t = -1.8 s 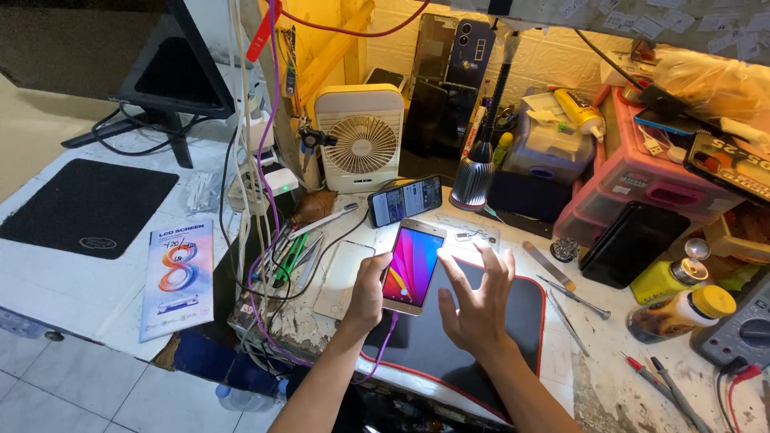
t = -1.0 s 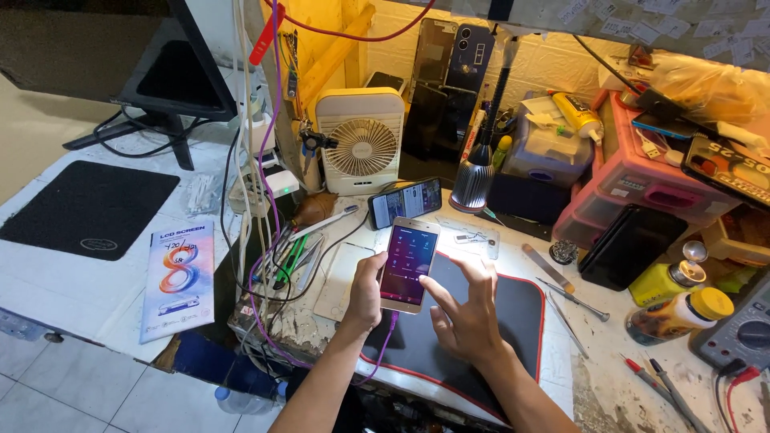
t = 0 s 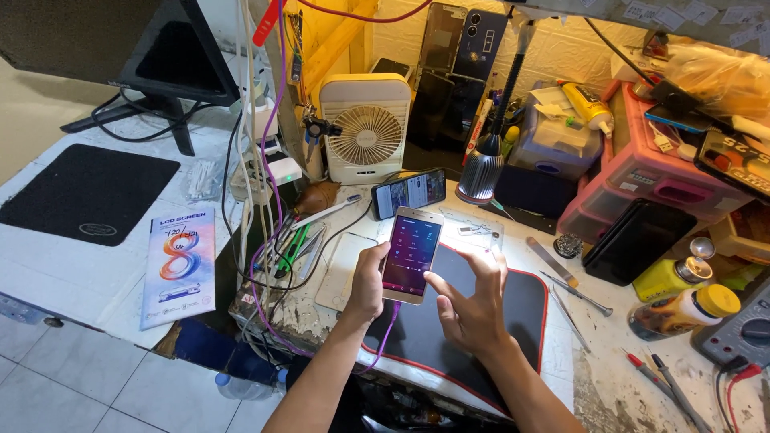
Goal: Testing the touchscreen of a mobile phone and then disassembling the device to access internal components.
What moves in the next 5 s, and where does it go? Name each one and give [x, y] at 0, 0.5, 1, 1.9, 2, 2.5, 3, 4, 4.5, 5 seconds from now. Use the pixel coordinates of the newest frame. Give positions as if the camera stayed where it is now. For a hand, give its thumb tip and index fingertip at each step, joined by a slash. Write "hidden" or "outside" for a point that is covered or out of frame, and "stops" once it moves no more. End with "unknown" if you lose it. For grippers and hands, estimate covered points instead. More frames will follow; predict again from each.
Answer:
left hand: [383, 241]/[404, 249] [400, 235]/[399, 239] [400, 236]/[400, 241] [403, 236]/[407, 243] [403, 238]/[407, 247] [407, 235]/[409, 241] [387, 243]/[407, 251] [405, 236]/[408, 242] stops
right hand: [443, 295]/[428, 277] [435, 298]/[418, 273] [416, 299]/[399, 271] [416, 293]/[401, 261] [416, 288]/[400, 256] [427, 295]/[416, 263] [428, 300]/[414, 280] [420, 302]/[404, 276] [442, 271]/[433, 238] [445, 284]/[433, 254]

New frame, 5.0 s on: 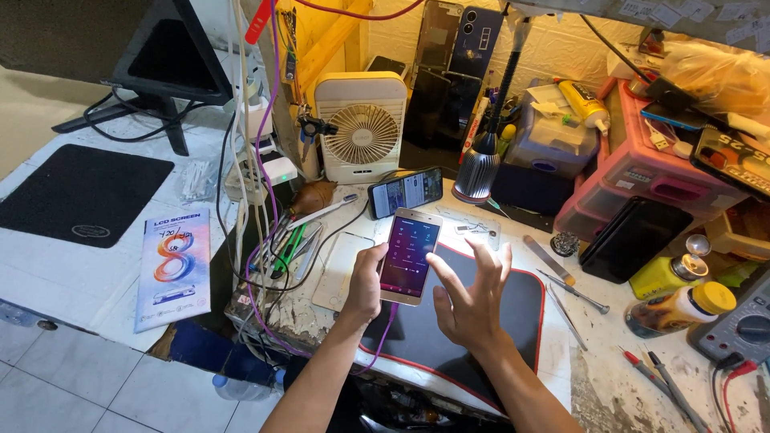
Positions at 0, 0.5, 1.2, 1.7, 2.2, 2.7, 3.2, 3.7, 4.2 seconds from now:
left hand: [403, 237]/[404, 239] [401, 239]/[400, 243] [398, 239]/[397, 243] [381, 246]/[403, 257] [381, 246]/[403, 255] [384, 245]/[407, 253] [382, 246]/[398, 248] [382, 246]/[401, 255] [381, 246]/[392, 254]
right hand: [441, 286]/[430, 255] [427, 306]/[406, 279] [412, 304]/[394, 275] [426, 300]/[411, 282] [430, 299]/[419, 268] [416, 301]/[405, 275] [417, 315]/[402, 292] [450, 284]/[442, 256] [437, 296]/[427, 271]

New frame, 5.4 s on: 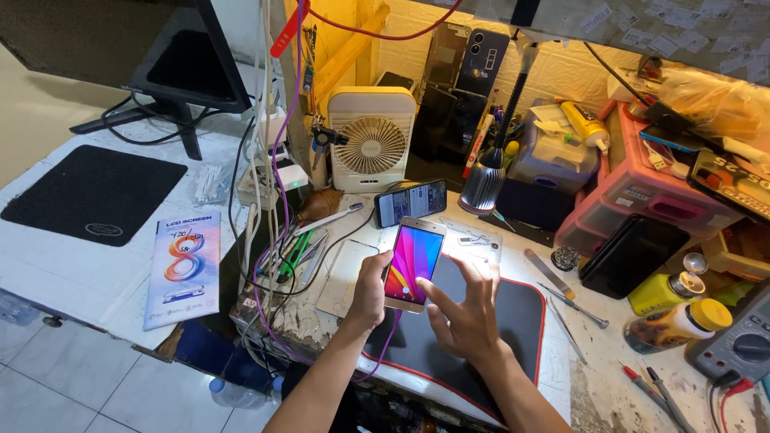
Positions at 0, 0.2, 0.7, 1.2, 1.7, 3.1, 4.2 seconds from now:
right hand: [432, 303]/[419, 283] [439, 306]/[428, 283] [441, 307]/[436, 284] [425, 309]/[417, 281] [435, 308]/[431, 285] [428, 304]/[419, 280] [425, 304]/[414, 282]

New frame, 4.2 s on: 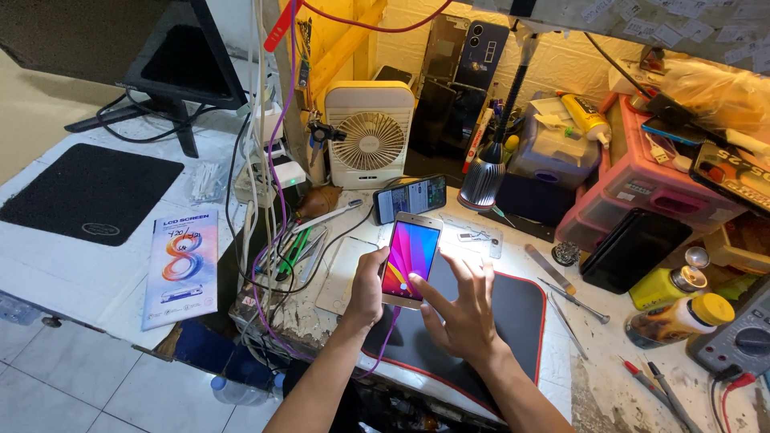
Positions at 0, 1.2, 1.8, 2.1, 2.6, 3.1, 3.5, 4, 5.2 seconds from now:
gold smartphone with exposed back: [410, 261] [413, 262] [413, 263] [412, 263] [411, 264] [413, 263] [414, 262] [418, 258] [459, 300]
left hand: [385, 249]/[397, 256] [387, 250]/[401, 257] [388, 251]/[395, 257] [387, 251]/[398, 257] [388, 251]/[400, 258] [390, 250]/[398, 257] [393, 245]/[394, 256] [406, 235]/[426, 244] [471, 321]/[464, 292]
right hand: [425, 301]/[413, 279] [416, 304]/[405, 278] [448, 282]/[443, 272] [437, 291]/[434, 281] [430, 296]/[430, 283] [431, 293]/[432, 285] [434, 287]/[426, 286] [438, 282]/[430, 290] [509, 252]/[502, 252]

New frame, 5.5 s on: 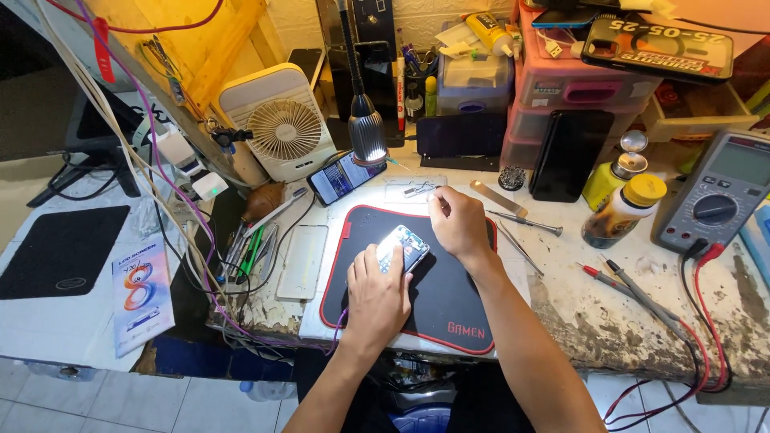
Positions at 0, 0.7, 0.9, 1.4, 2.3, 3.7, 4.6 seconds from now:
metal tweezers: [520, 248] [520, 248] [520, 248] [520, 248] hidden [413, 203] [374, 212]
left hand: [407, 273]/[400, 248] [414, 277]/[406, 254] [415, 276]/[406, 254] [410, 274]/[402, 245] [415, 275]/[401, 251] [407, 212]/[414, 198] [366, 215]/[365, 220]
right hand: [434, 199]/[430, 201] [427, 204]/[423, 208] [425, 205]/[421, 211] [436, 197]/[431, 201] [464, 219]/[465, 225] [410, 216]/[404, 225] [414, 228]/[409, 228]

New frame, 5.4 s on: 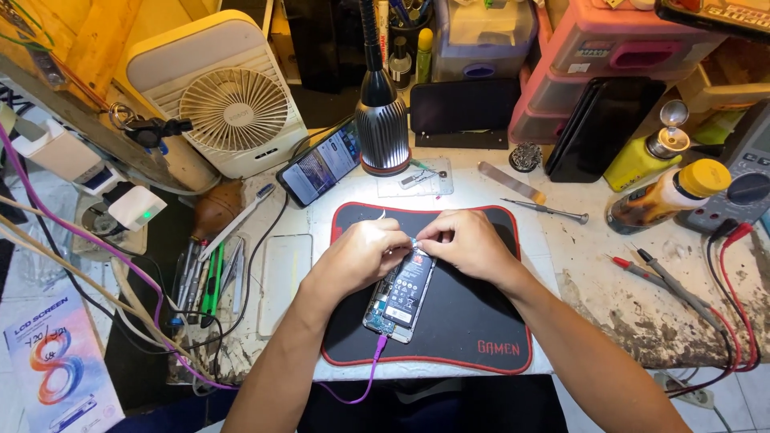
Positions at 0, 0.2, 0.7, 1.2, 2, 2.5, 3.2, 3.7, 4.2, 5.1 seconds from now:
metal tweezers: [381, 218] [382, 218] [383, 219] [382, 219] [382, 219] [381, 218] [378, 228] [376, 225] [358, 232] [353, 235]
left hand: [405, 251]/[407, 254] [404, 252]/[406, 252] [405, 252]/[405, 254] [403, 253]/[400, 258] [401, 251]/[395, 262] [403, 253]/[404, 255] [384, 268]/[382, 276] [383, 263]/[382, 266] [392, 279]/[372, 274] [391, 279]/[368, 276]
right hand: [427, 244]/[419, 239] [426, 244]/[420, 239] [426, 246]/[420, 240] [426, 247]/[420, 242] [426, 248]/[421, 244] [429, 249]/[425, 238] [420, 288]/[422, 236] [426, 281]/[423, 246] [418, 244]/[412, 242] [403, 250]/[405, 248]

